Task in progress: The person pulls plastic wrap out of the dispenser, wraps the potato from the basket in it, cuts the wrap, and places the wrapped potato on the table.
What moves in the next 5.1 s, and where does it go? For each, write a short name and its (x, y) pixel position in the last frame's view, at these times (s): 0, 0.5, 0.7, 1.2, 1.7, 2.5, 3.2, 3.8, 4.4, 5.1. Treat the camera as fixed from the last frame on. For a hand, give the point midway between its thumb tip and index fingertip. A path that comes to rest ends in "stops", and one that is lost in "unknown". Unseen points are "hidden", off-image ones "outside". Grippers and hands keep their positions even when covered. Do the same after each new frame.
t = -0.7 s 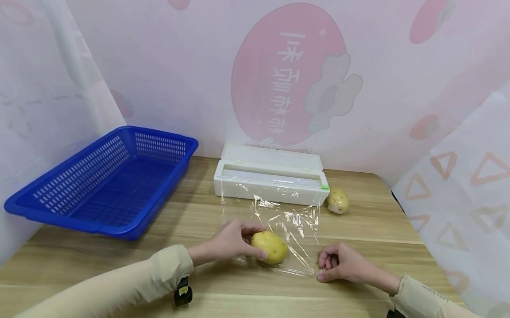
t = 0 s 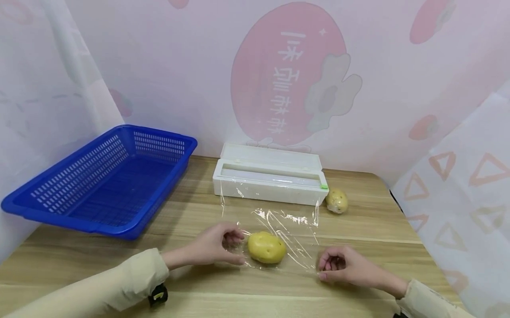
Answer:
yellow potato: (266, 247) (266, 247) (266, 247) (266, 247) (266, 247) (266, 247) (266, 248) (266, 250) (264, 238) (263, 234)
clear plastic wrap sheet: (271, 229) (271, 229) (270, 229) (270, 229) (270, 229) (269, 226) (271, 225) (269, 225) (265, 217) (264, 213)
left hand: (235, 250) (220, 261) (219, 257) (214, 262) (204, 255) (207, 238) (255, 250) (256, 247) (253, 235) (254, 231)
right hand: (311, 272) (310, 277) (311, 276) (313, 278) (314, 280) (312, 261) (310, 262) (309, 261) (306, 233) (263, 237)

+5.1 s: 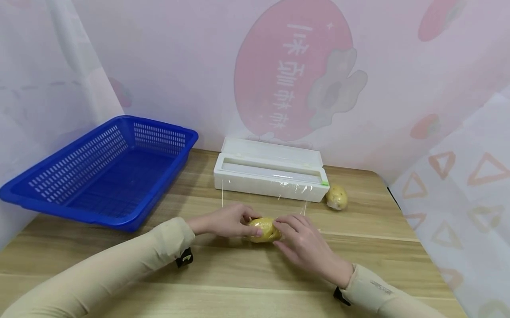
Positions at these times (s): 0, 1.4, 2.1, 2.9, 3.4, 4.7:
yellow potato: (264, 230) (265, 221) (264, 214) (264, 207) (266, 203) (266, 196)
clear plastic wrap sheet: (265, 208) (265, 206) (265, 202) (266, 200) (268, 199) (267, 193)
left hand: (254, 226) (252, 222) (252, 213) (252, 206) (253, 202) (253, 198)
right hand: (264, 233) (262, 219) (261, 214) (258, 209) (257, 205) (263, 198)

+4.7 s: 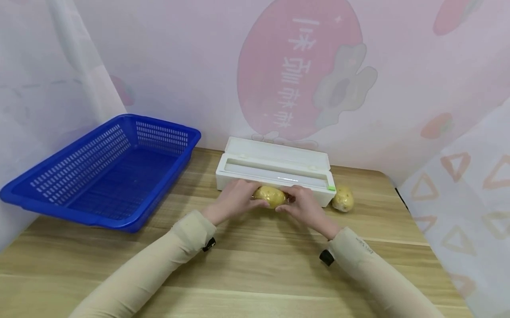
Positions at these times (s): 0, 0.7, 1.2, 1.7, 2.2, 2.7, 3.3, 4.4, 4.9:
clear plastic wrap sheet: (271, 194) (273, 197) (273, 200) (281, 206) (285, 208) (303, 218) stops
green slide cutter: (331, 188) (331, 188) (331, 188) (331, 188) (331, 188) (331, 188) (334, 189) (328, 188) (294, 182)
left hand: (256, 199) (254, 205) (254, 205) (254, 207) (254, 209) (302, 193) (321, 188) (316, 189) (282, 183)
right hand: (266, 199) (266, 205) (267, 203) (309, 181) (314, 189) stops

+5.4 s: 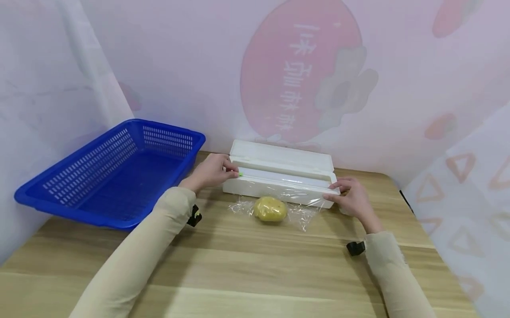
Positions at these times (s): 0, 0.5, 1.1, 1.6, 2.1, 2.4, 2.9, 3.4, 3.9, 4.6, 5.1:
clear plastic wrap sheet: (274, 207) (274, 207) (274, 207) (277, 201) (275, 199) (276, 201) (276, 205) (276, 209) (277, 210) (278, 211) (291, 211)
left hand: (230, 175) (222, 170) (231, 172) (230, 175) (230, 181) (232, 185) (230, 194) (232, 210) (235, 210) (232, 211) (266, 200)
right hand: (317, 192) (317, 185) (316, 186) (314, 187) (312, 191) (314, 198) (314, 201) (309, 214) (307, 213) (304, 214) (300, 196)

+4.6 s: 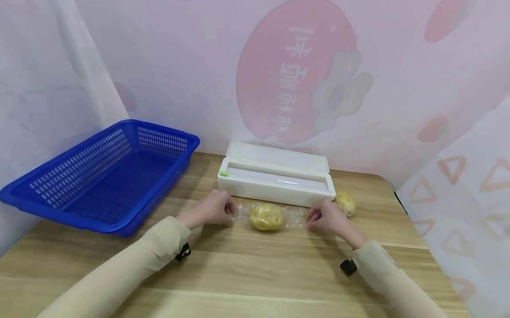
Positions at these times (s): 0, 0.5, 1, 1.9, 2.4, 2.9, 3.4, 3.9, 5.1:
clear plastic wrap sheet: (271, 217) (284, 218) (281, 218) (275, 239) (271, 239) (270, 238) (271, 238) stops
left hand: (224, 217) (258, 206) (260, 209) (257, 211) (257, 210) (259, 211) (258, 212) (259, 212) (245, 230)
right hand: (298, 222) (294, 203) (273, 202) (261, 212) (260, 212) (261, 212) (261, 213) (262, 213) (277, 235)

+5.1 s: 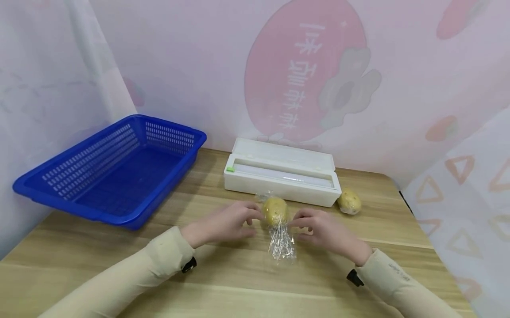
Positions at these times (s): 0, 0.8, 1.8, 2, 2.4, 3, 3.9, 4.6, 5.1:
clear plastic wrap sheet: (279, 232) (280, 230) (278, 216) stops
left hand: (251, 225) (260, 234) (270, 216) (270, 213) (271, 205) (268, 204) (270, 213) (266, 213) (264, 215)
right hand: (282, 231) (276, 230) (271, 216) (270, 209) (271, 208) (275, 204) stops

